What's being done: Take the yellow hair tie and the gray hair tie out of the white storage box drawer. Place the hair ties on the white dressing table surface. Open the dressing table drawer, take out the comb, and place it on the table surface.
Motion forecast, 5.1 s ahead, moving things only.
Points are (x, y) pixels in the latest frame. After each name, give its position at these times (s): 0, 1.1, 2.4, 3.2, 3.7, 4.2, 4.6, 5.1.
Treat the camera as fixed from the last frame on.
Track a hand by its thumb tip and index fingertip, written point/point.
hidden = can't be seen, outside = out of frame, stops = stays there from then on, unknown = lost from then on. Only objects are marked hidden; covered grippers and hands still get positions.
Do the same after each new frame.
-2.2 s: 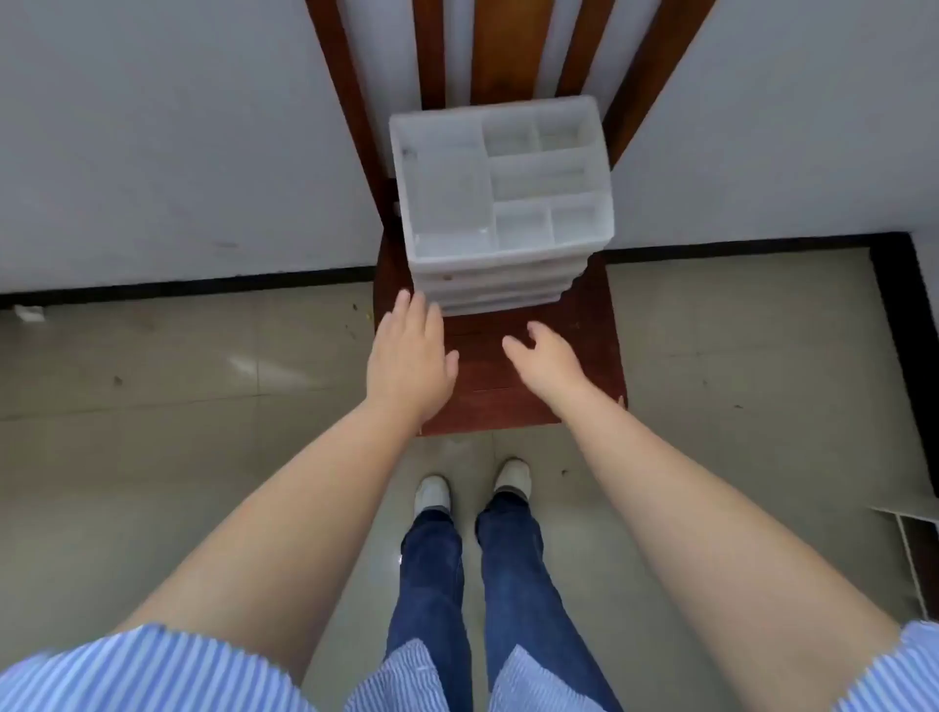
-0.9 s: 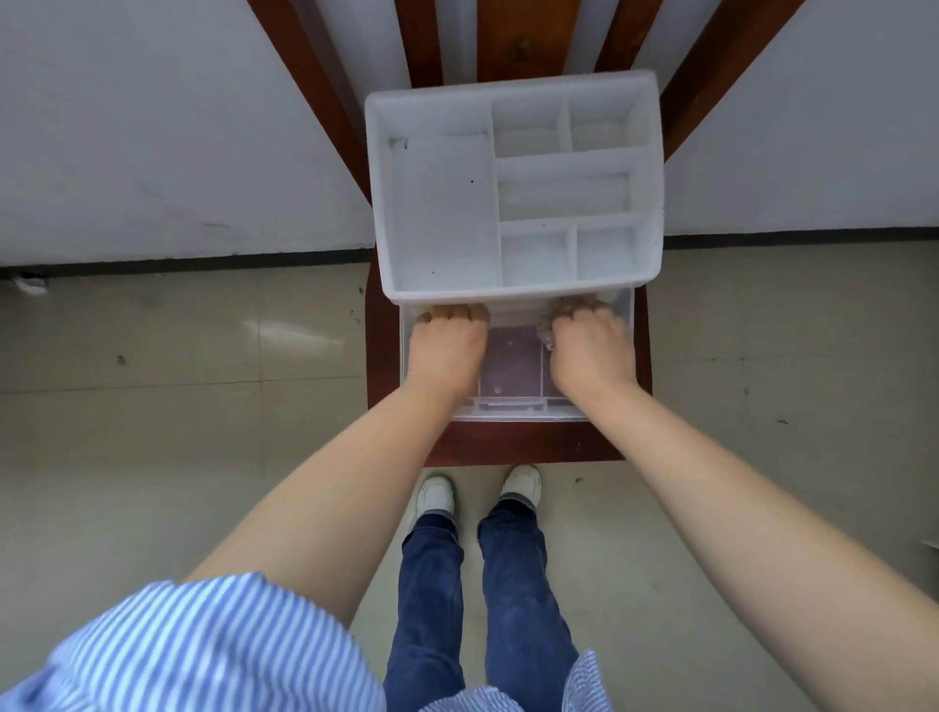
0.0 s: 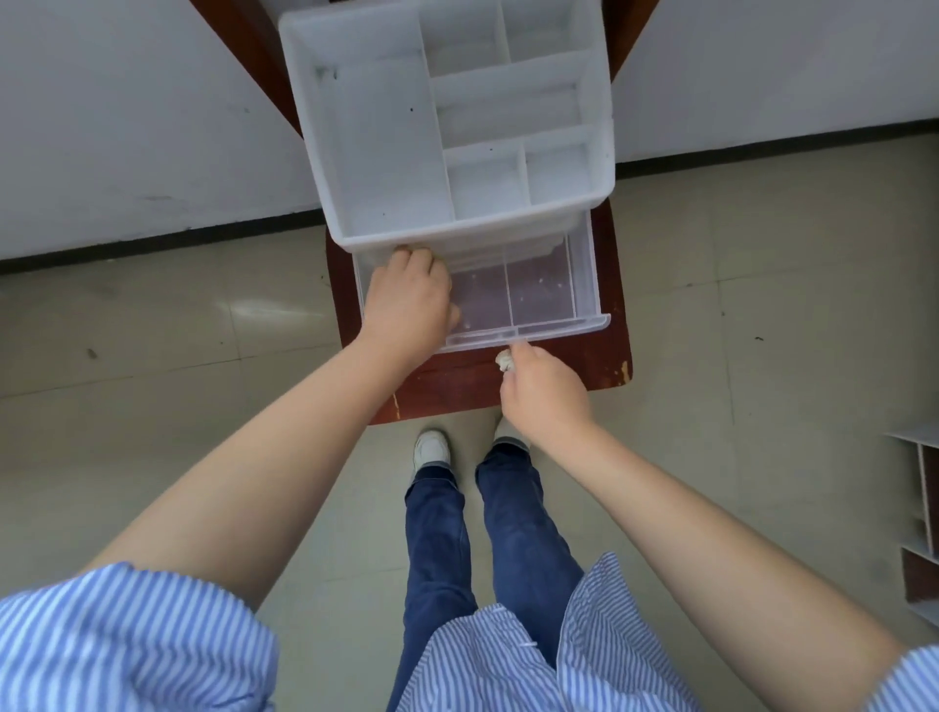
gray scrunchie: (505, 361) outside outside outside outside outside stops
left hand: (438, 289)/(426, 276) outside outside outside outside outside outside outside
right hand: (511, 363)/(509, 344) outside outside outside outside outside outside outside

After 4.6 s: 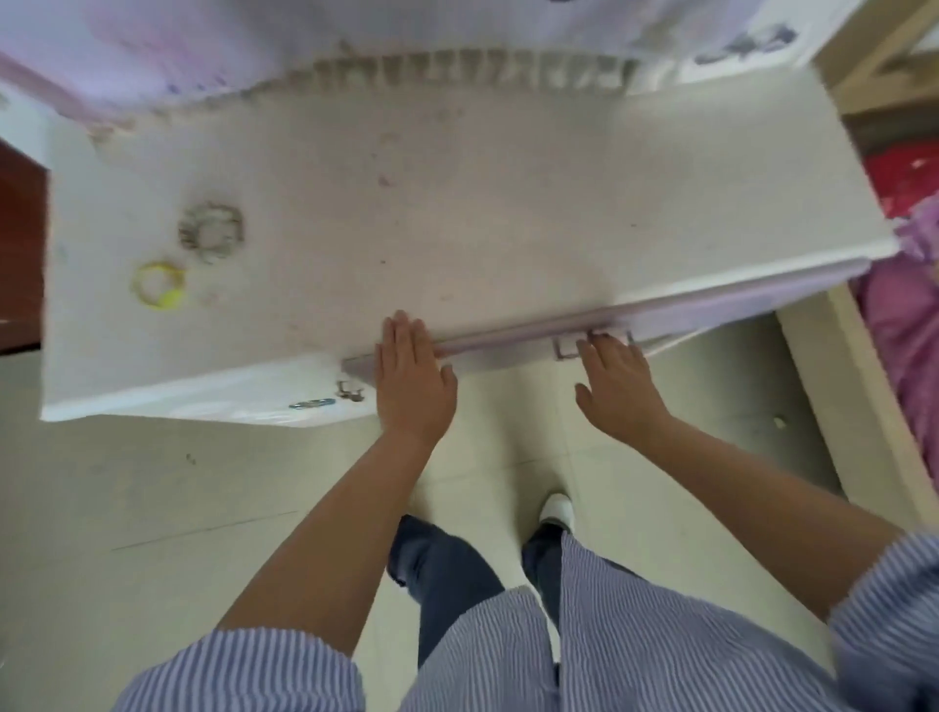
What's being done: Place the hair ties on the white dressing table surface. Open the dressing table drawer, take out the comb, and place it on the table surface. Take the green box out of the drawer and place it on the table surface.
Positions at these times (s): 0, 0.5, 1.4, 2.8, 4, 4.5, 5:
purple-fronted wooden drawer: (602, 326) (623, 322) (636, 366) (622, 370) stops
teal tail comb: hidden hidden (590, 356) (590, 348) (361, 252) stops
teal wide-tooth comb: hidden hidden (665, 313) (635, 368) (447, 210) stops
flat pale green box: hidden hidden (510, 335) (510, 335) (510, 335) (507, 337) (548, 384)
left hand: (443, 362)/(413, 315) (489, 383)/(479, 328) (498, 465)/(507, 450) (520, 395)/(514, 381) (481, 388)/(476, 374) (472, 372)/(453, 349) (488, 426)/(470, 386)
right hand: (581, 389)/(586, 348) (594, 360)/(588, 347) (612, 449)/(603, 425) (622, 364)/(628, 363) (563, 381)/(555, 382) (550, 353)/(548, 334) (592, 358)/(606, 360)

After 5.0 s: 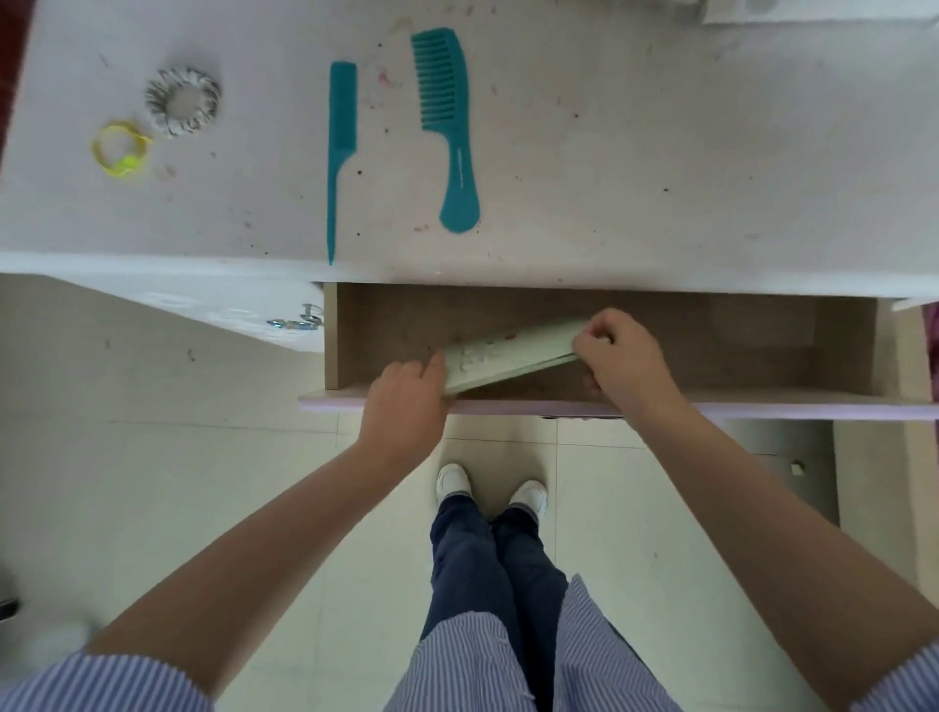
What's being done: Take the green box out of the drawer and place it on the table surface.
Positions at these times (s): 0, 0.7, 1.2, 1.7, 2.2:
purple-fronted wooden drawer: (624, 360) (624, 360) (624, 360) (613, 368) (617, 328)
flat pale green box: (514, 355) (600, 163) (614, 140) (600, 139) (600, 139)
left hand: (440, 387)/(432, 339) (573, 265)/(604, 206) (535, 240)/(543, 195) (518, 440)/(533, 347) (551, 323)/(493, 266)
right hand: (574, 339)/(584, 343) (685, 180)/(709, 156) (618, 219)/(652, 159) (625, 434)/(639, 347) (660, 365)/(693, 258)

